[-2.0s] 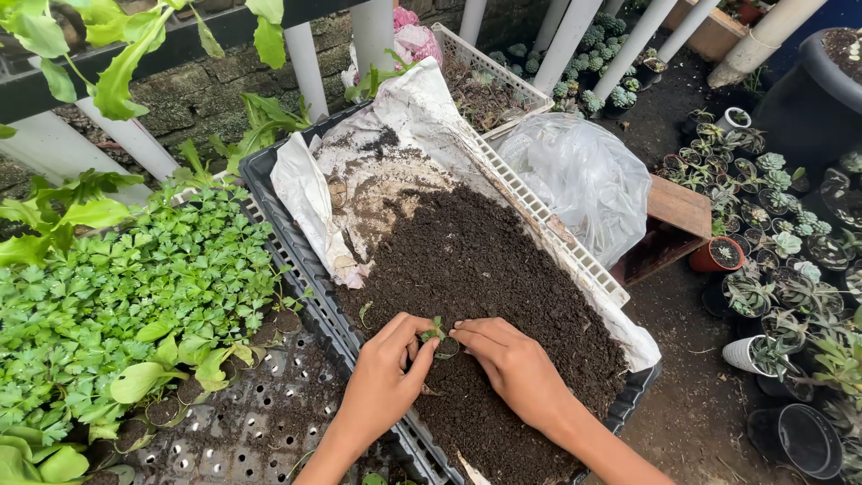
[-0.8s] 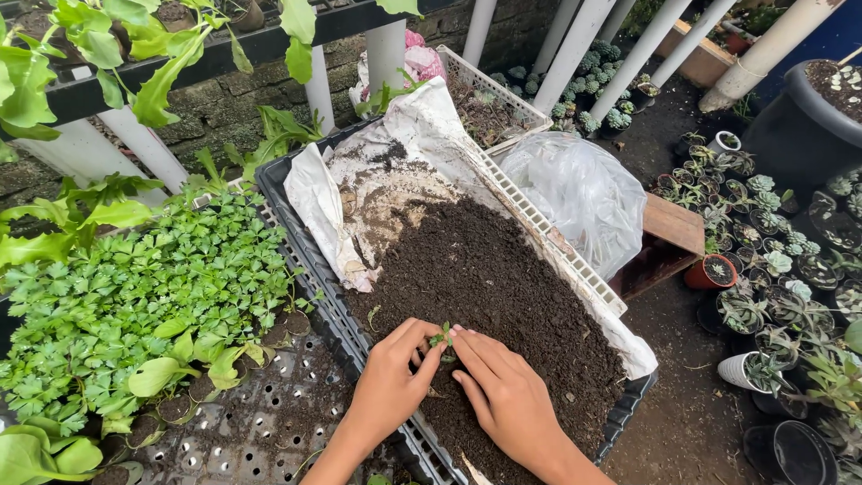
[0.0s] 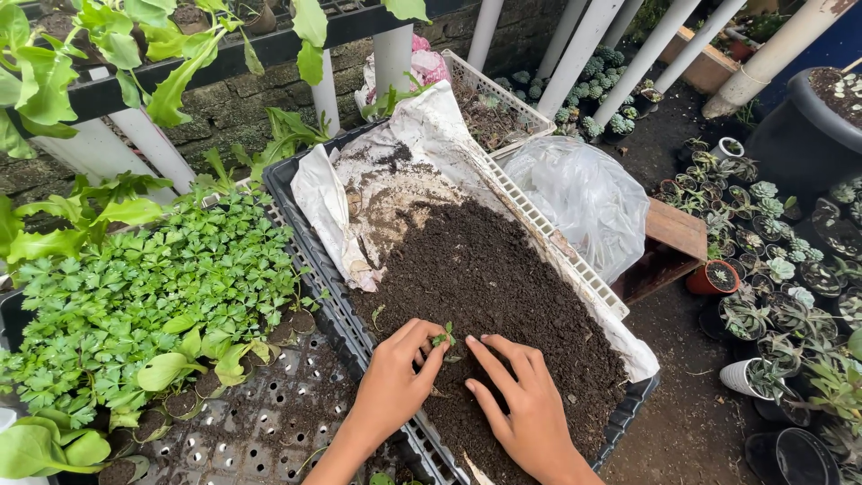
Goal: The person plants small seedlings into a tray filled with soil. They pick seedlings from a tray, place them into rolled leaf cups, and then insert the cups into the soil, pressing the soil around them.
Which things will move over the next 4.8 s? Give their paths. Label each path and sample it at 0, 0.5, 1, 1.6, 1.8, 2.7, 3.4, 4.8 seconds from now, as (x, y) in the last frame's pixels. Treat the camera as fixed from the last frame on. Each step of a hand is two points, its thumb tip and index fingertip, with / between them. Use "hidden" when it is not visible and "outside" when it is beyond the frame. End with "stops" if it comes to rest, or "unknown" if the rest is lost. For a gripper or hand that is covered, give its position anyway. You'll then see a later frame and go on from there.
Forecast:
right hand: (470, 384)/(470, 340) (463, 386)/(461, 345) (462, 387)/(459, 345) (471, 389)/(474, 338) (465, 393)/(466, 340) (459, 395)/(458, 348) (488, 392)/(479, 371) (452, 389)/(452, 346)

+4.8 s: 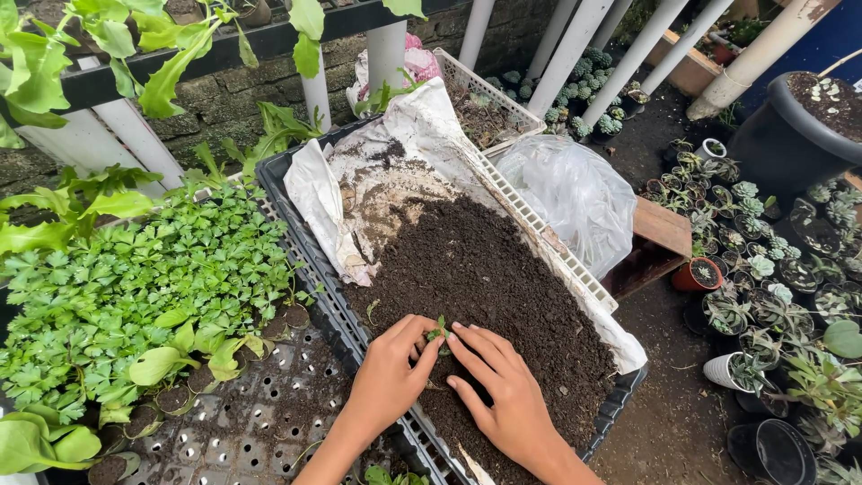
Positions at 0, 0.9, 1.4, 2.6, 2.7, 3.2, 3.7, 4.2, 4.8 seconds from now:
rolled leaf cup: (443, 348) (443, 348) (443, 348) (454, 350) (448, 356) (314, 436) (167, 454) (139, 447) (137, 448)
small dark green seedling: (438, 330) (439, 331) (438, 329) (454, 331) (448, 335) (309, 412) hidden hidden hidden
left hand: (439, 339)/(440, 337) (439, 339)/(440, 339) (438, 339)/(439, 338) (442, 364)/(445, 323) (434, 363)/(434, 321) (299, 461)/(288, 426) outside/(153, 476) outside/(136, 468) outside/(150, 473)
right hand: (449, 381)/(448, 339) (464, 371)/(455, 334) (457, 376)/(445, 342) (450, 368)/(455, 345) (444, 376)/(451, 350) (306, 466)/(313, 428) (157, 471)/(166, 445) (135, 466)/(143, 432) (137, 471)/(135, 437)

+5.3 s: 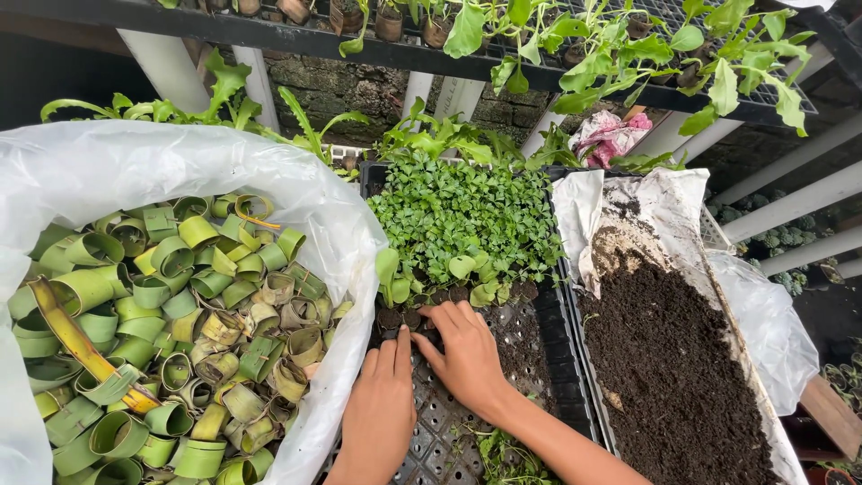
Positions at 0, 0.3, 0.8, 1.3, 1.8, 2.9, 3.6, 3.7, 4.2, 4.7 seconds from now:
green rolled leaf cup: hidden hidden hidden hidden hidden outside (222, 432) (226, 419) (249, 412) (310, 408)
left hand: (401, 393)/(403, 327) (404, 378)/(404, 329) (410, 399)/(414, 340) (245, 426)/(237, 389) outside/(175, 436) outside outside outside (220, 484)/(213, 435) (305, 437)/(301, 422)
right hand: (415, 335)/(422, 313) (415, 331)/(422, 316) (421, 337)/(427, 316) (356, 377)/(356, 357) outside/(208, 444) outside (236, 414)/(220, 410) (239, 400)/(225, 398) (246, 394)/(245, 397) (304, 399)/(325, 416)

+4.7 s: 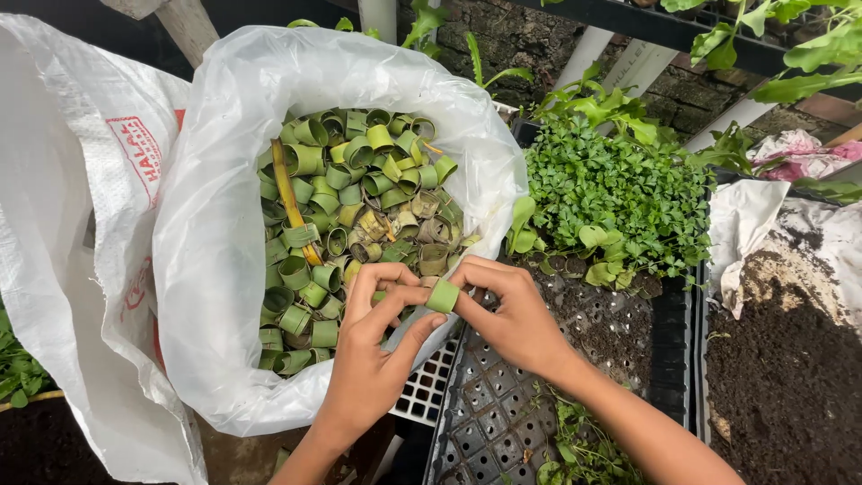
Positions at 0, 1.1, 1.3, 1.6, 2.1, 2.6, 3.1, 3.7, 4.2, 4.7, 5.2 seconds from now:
green rolled leaf cup: (443, 296) (588, 351) (591, 356) (597, 363) (621, 368) (623, 371) (624, 381) (611, 367) (663, 402) (752, 425) (739, 416)
left hand: (437, 315)/(436, 304) (616, 371)/(606, 371) (618, 378)/(614, 369) (632, 384)/(619, 380) (666, 389)/(653, 391) (666, 387)/(648, 391) (665, 397)/(658, 398) (646, 378)/(646, 391) (701, 417)/(693, 426) (762, 419)/(771, 412) (738, 412)/(765, 419)
right hand: (439, 288)/(450, 310) (635, 389)/(629, 383) (635, 384)/(632, 387) (638, 388)/(636, 389) (671, 388)/(672, 391) (676, 397)/(668, 397) (688, 402)/(673, 395) (657, 405)/(662, 390) (736, 418)/(736, 415) (812, 447)/(820, 473) (789, 435)/(796, 454)

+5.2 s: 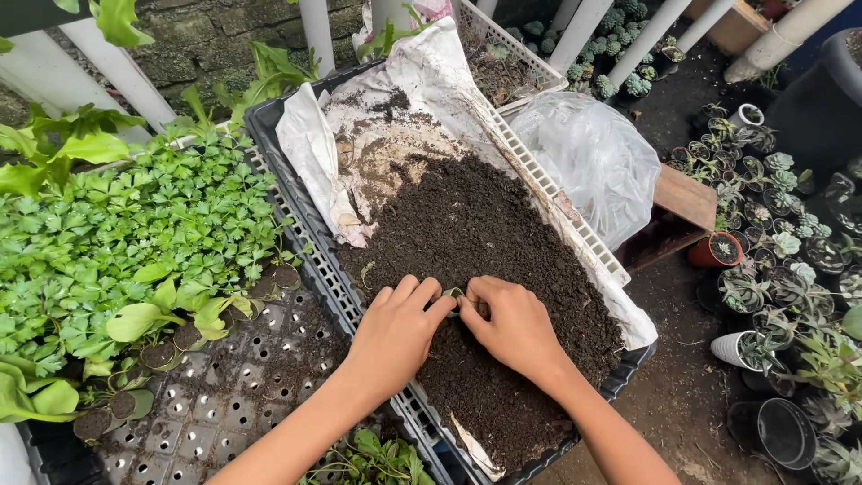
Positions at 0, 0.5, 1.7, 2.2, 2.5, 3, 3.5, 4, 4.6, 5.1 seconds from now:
left hand: (426, 321)/(445, 308) (432, 312)/(439, 313) (389, 345)/(415, 327) (295, 460)/(315, 440) outside outside outside outside outside outside
right hand: (467, 304)/(479, 316) (467, 298)/(474, 320) (456, 313)/(467, 323) outside/(336, 456) outside outside/(312, 481) outside outside/(348, 481) outside (353, 477)/(356, 471)

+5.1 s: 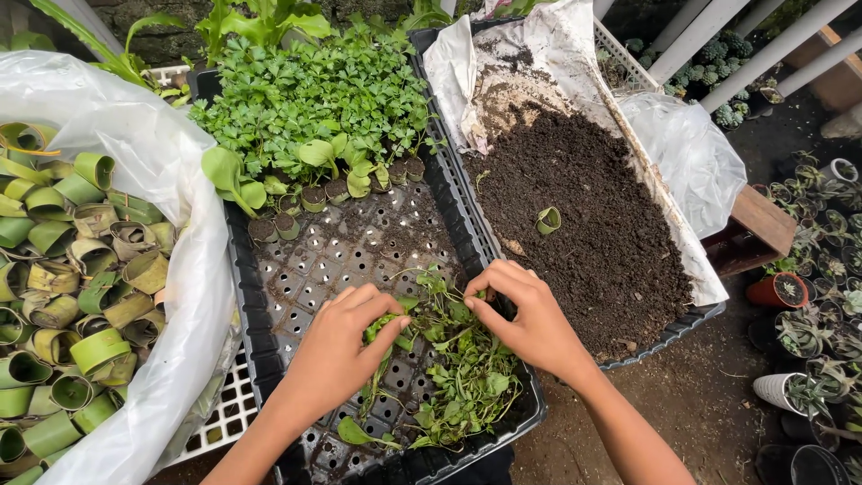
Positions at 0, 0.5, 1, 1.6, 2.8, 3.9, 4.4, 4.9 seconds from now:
light green broad-leaf seedling: (393, 321) (402, 275) (390, 261) (479, 212) (568, 181) (555, 177) stops
left hand: (406, 321)/(401, 325) (414, 309)/(406, 314) (403, 294)/(409, 288) (478, 242)/(481, 240) (570, 196)/(567, 192) (556, 193)/(555, 197) (557, 195)/(555, 198) (557, 197)/(553, 204)
right hand: (469, 302)/(467, 304) (432, 316)/(432, 307) (411, 306)/(410, 307) (480, 268)/(476, 267) (596, 216)/(589, 211) (593, 208)/(584, 199) (585, 206)/(578, 200) (588, 213)/(584, 197)

